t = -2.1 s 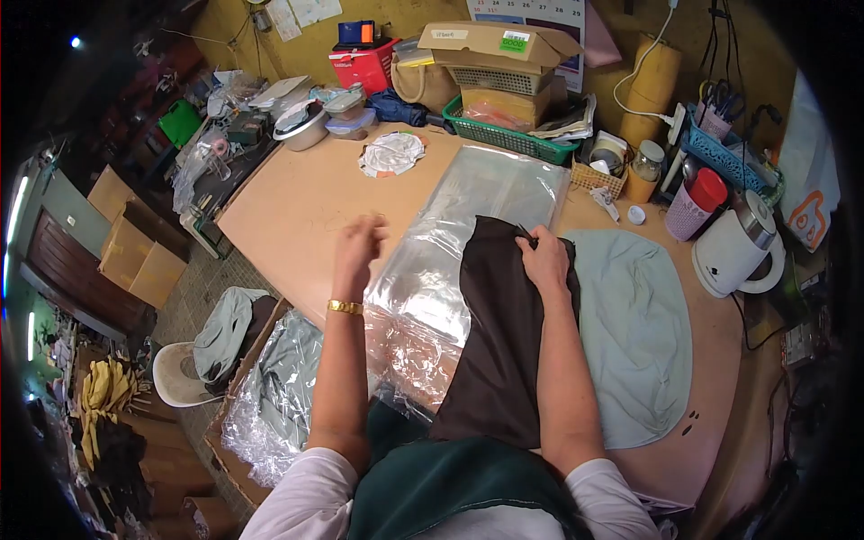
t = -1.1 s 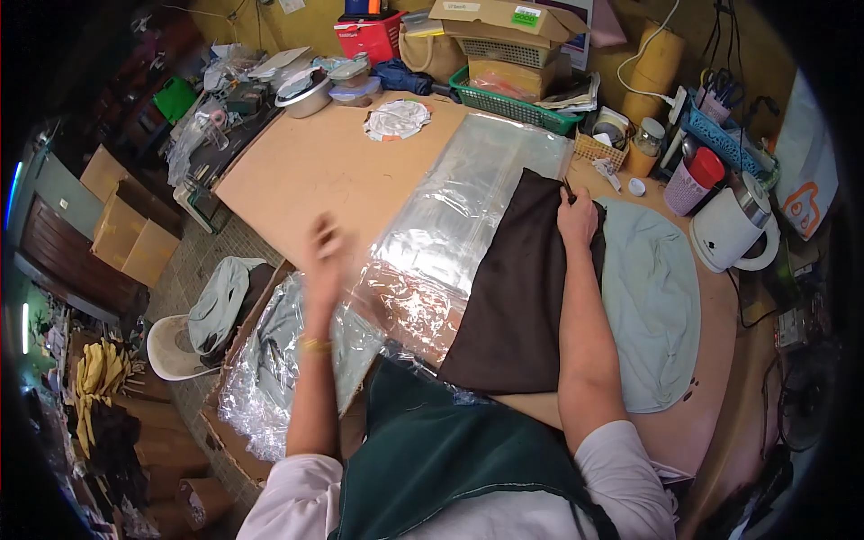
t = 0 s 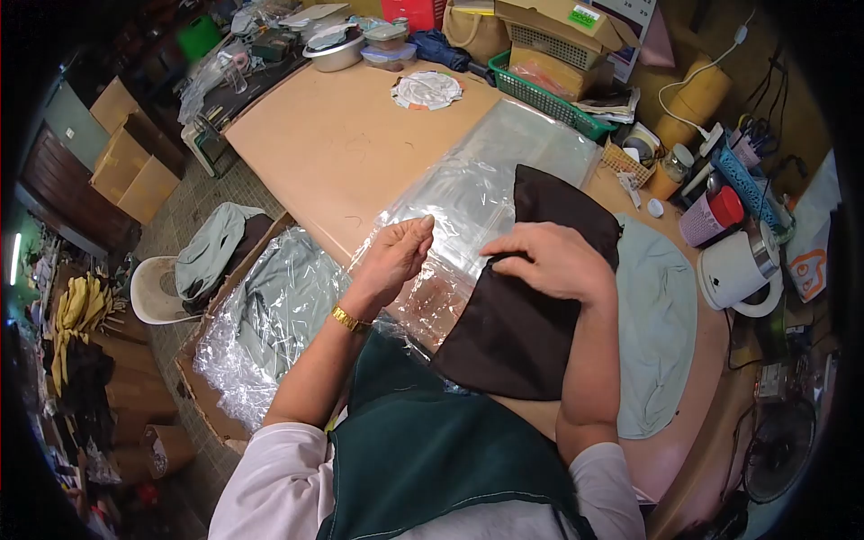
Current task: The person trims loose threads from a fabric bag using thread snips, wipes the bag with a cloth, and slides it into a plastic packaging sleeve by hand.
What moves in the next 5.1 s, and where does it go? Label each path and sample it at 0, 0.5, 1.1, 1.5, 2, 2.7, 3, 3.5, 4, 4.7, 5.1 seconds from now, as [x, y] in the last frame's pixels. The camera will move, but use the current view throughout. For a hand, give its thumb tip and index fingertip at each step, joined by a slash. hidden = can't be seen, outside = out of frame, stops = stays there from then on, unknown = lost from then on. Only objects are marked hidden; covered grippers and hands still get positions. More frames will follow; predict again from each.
pale green fabric bag with brown lining: [560, 310] [553, 316] [560, 320] [560, 323] [559, 294] [554, 289] [612, 288] [646, 175] [651, 87] [492, 251] [475, 247]
right hand: [505, 262]/[493, 247] [495, 269]/[487, 262] [497, 267]/[491, 257] [502, 272]/[496, 262] [562, 203]/[561, 181] [547, 176]/[550, 170] [711, 189]/[708, 189] unknown

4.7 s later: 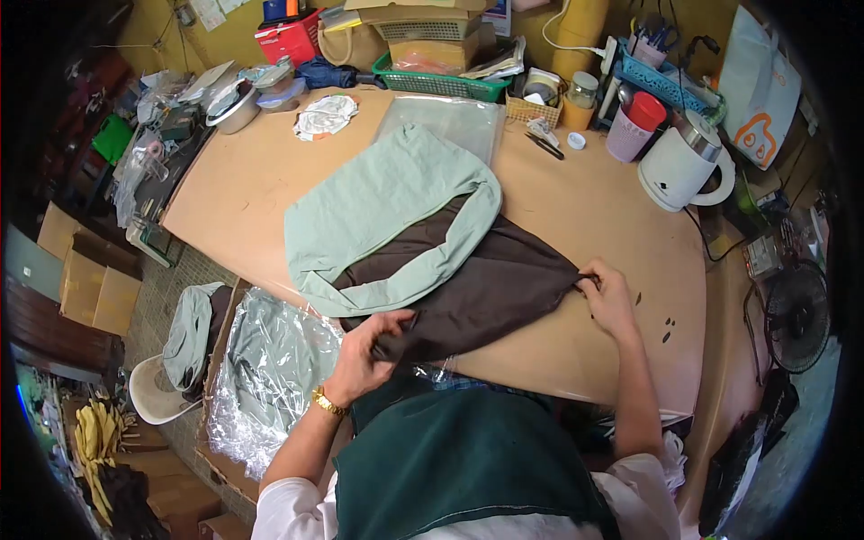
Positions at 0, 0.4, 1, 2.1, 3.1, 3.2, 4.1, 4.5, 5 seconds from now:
pale green fabric bag with brown lining: [419, 243] [400, 246] [415, 261] [433, 251] [445, 263] [445, 245] [445, 259] [443, 248] [444, 258]
left hand: [399, 359]/[412, 329] [429, 293]/[432, 279] [482, 328]/[491, 299] [433, 286]/[435, 273] [390, 251]/[391, 240] [455, 280]/[457, 267] [377, 247]/[385, 242] [452, 284]/[451, 262] [425, 257]/[427, 265]
right hand: [567, 296]/[569, 283] [502, 332]/[501, 317] [497, 312]/[495, 289] [510, 322]/[528, 309] [510, 326]/[528, 319] stops

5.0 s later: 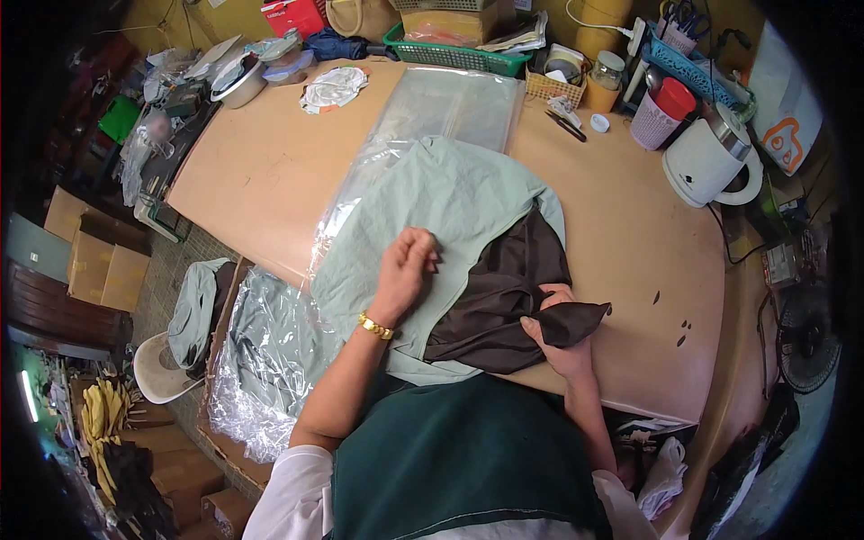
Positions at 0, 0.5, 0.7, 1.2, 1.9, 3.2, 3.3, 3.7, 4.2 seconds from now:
pale green fabric bag with brown lining: [452, 243] [449, 235] [447, 236] [453, 229] [447, 229] [438, 226] [440, 226] [441, 225] [449, 228]
black thread snips: [567, 126] [567, 126] [567, 126] [567, 126] [567, 126] [469, 256] [471, 256] [477, 259] [474, 262]
left hand: [432, 240]/[434, 249] [462, 286]/[450, 246] [461, 279]/[455, 251] [459, 263]/[461, 258] [463, 266]/[461, 251] [454, 254]/[448, 255] stops
right hand: [522, 322]/[540, 314] [532, 326]/[535, 302] [515, 338]/[510, 304] [522, 329]/[522, 313] [524, 336]/[525, 310] [479, 271]/[499, 259] [478, 271]/[498, 258] [486, 273]/[502, 257] [479, 276]/[496, 266]

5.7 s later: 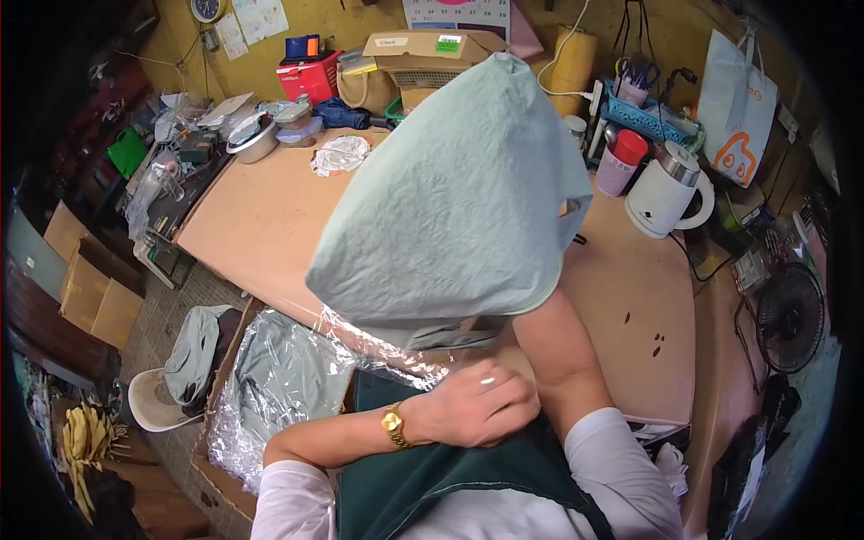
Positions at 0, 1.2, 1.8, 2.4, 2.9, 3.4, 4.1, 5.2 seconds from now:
pale green fabric bag with brown lining: [452, 202] [499, 237] [494, 271] [487, 309] [478, 367] [476, 244] [464, 265] [464, 260]
left hand: [499, 404]/[523, 390] [471, 340]/[475, 288] [412, 324]/[464, 292] [427, 278]/[427, 266] [369, 351]/[366, 326] [347, 253]/[350, 201] [422, 342]/[403, 298] [468, 275]/[478, 250]
right hand: [450, 179]/[453, 162] [534, 247]/[534, 224] [563, 317]/[551, 282] [526, 346]/[530, 329] [581, 363]/[581, 341] [577, 226]/[586, 217] [464, 351]/[472, 313] [449, 357]/[455, 320]

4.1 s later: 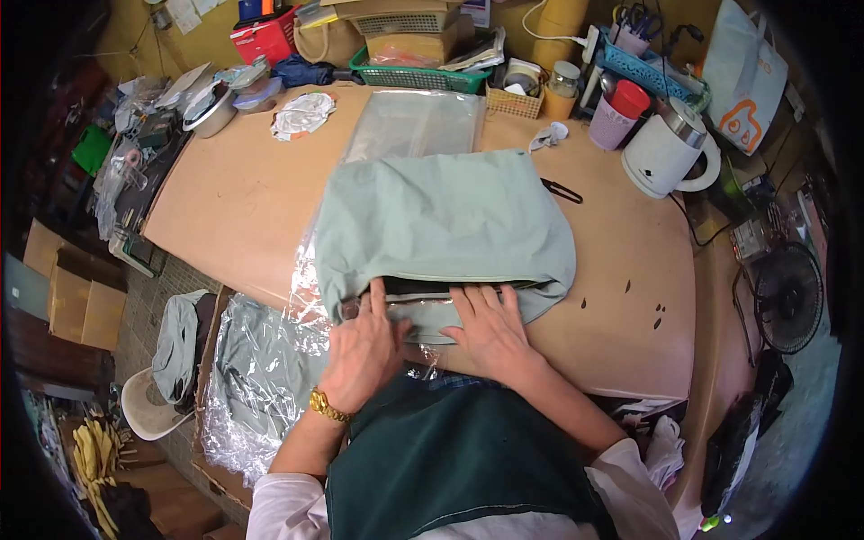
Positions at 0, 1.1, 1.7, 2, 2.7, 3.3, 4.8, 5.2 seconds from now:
pale green fabric bag with brown lining: [445, 236] [445, 226] [448, 235] [445, 235] [442, 231] [443, 233] [480, 260] [462, 267]
left hand: [403, 329]/[376, 280] [451, 241]/[460, 213] [460, 294]/[457, 276] [462, 271]/[465, 249] [453, 274]/[458, 274] [462, 278]/[472, 280] [437, 360]/[418, 361] [370, 354]/[358, 350]
right hand: [450, 334]/[458, 291] [434, 339]/[438, 298] [427, 349]/[439, 289] [437, 343]/[445, 302] [468, 310]/[471, 294] [492, 278]/[493, 266] [454, 360]/[450, 346] [584, 264]/[586, 259]

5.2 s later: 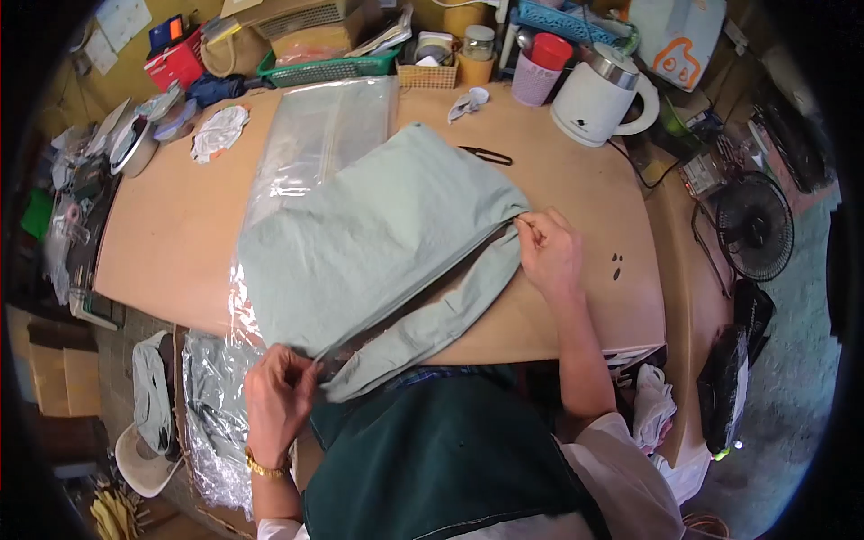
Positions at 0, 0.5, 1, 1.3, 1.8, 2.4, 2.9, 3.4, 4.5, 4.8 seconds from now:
pale green fabric bag with brown lining: [385, 256] [358, 233] [366, 239] [372, 239] [375, 248] [378, 244] [373, 245] [366, 248] [409, 272] [399, 225]
left hand: [312, 366]/[299, 365] [322, 353]/[308, 330] [295, 310]/[281, 305] [277, 326]/[273, 298] [438, 306]/[441, 287] [435, 300]/[434, 288] [436, 305]/[431, 287] [371, 329]/[359, 295] [274, 235]/[276, 245] [223, 197]/[224, 199]
right hand: [521, 228]/[523, 222] [484, 270]/[480, 264] [466, 233]/[477, 240] [472, 225]/[485, 233] [482, 235]/[491, 234] [449, 291]/[449, 289] [457, 281]/[456, 285] [482, 319]/[490, 290] [500, 180]/[501, 178] [532, 131]/[534, 122]

